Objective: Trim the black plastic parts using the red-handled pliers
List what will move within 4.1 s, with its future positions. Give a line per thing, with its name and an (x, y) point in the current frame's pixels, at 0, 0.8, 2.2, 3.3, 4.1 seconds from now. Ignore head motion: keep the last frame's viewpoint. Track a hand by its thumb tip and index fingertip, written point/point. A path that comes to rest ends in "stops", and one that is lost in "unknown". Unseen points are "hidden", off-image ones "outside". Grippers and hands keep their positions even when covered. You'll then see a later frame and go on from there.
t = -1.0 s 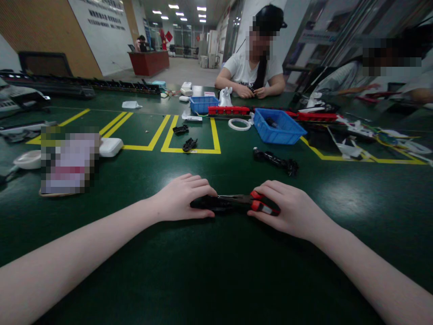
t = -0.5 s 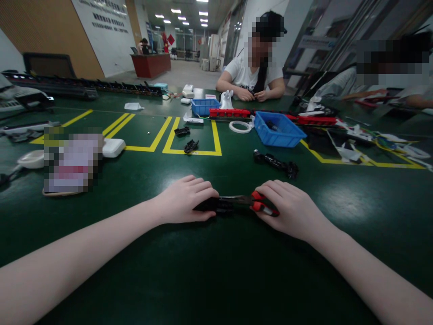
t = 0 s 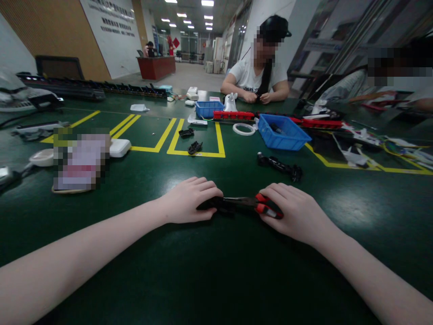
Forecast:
black plastic part: (219, 205) (218, 203) (214, 204) (210, 203) (210, 205)
right hand: (264, 210)/(260, 198) (266, 203)/(256, 183) (257, 208)/(258, 191) (252, 210)/(256, 195) (252, 212)/(256, 197)

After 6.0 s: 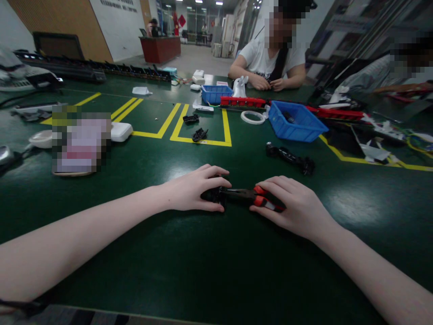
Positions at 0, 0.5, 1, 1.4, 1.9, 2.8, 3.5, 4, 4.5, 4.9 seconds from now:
red-handled needle-nose pliers: (257, 198) (261, 194) (267, 197) (265, 198) (266, 196) (270, 190) (252, 175) (257, 184) (255, 191) (256, 189)
left hand: (222, 211)/(232, 189) (221, 213)/(231, 188) (223, 212)/(231, 186) (224, 215)/(231, 189) (222, 216)/(230, 190) (223, 212)/(228, 186) (221, 209)/(223, 189) (219, 206)/(218, 190) (218, 205)/(217, 190) (218, 202)/(218, 188)
right hand: (254, 205)/(256, 190) (257, 202)/(261, 182) (261, 205)/(266, 189) (260, 208)/(264, 192) (261, 203)/(265, 182) (280, 201)/(276, 179) (269, 178)/(262, 163) (264, 187)/(266, 170) (258, 196)/(262, 176) (258, 194)/(265, 174)

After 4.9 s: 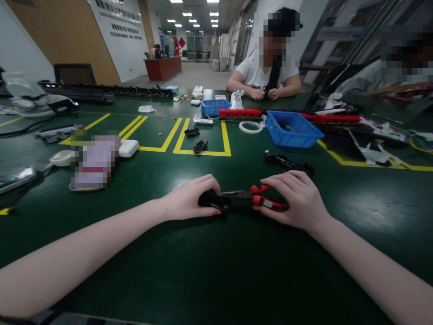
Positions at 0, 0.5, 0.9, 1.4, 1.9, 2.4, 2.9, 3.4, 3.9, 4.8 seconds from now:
left hand: (219, 211)/(218, 197) (220, 216)/(222, 194) (224, 218)/(218, 203) (223, 220)/(216, 207) (223, 220)/(218, 205) stops

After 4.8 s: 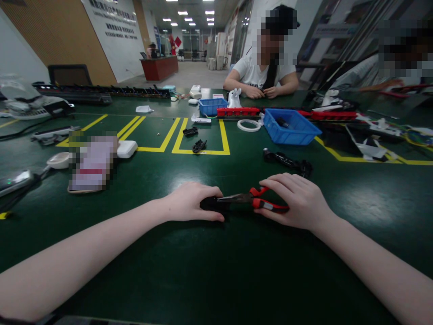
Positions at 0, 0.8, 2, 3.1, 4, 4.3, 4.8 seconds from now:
left hand: (224, 219)/(220, 204) (215, 211)/(229, 180) (224, 217)/(227, 172) (224, 216)/(225, 182) (223, 215)/(226, 184) (221, 219)/(226, 184) (223, 226)/(226, 186)
right hand: (257, 205)/(260, 185) (264, 201)/(268, 177) (260, 202)/(260, 178) (257, 202)/(260, 181) (259, 205)/(261, 185) (255, 207)/(257, 187) (253, 209)/(255, 189)

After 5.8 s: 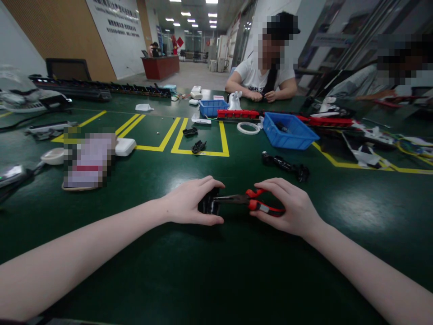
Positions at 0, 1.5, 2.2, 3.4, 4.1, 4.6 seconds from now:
right hand: (253, 210)/(255, 189) (249, 211)/(251, 195) (260, 212)/(252, 196) stops

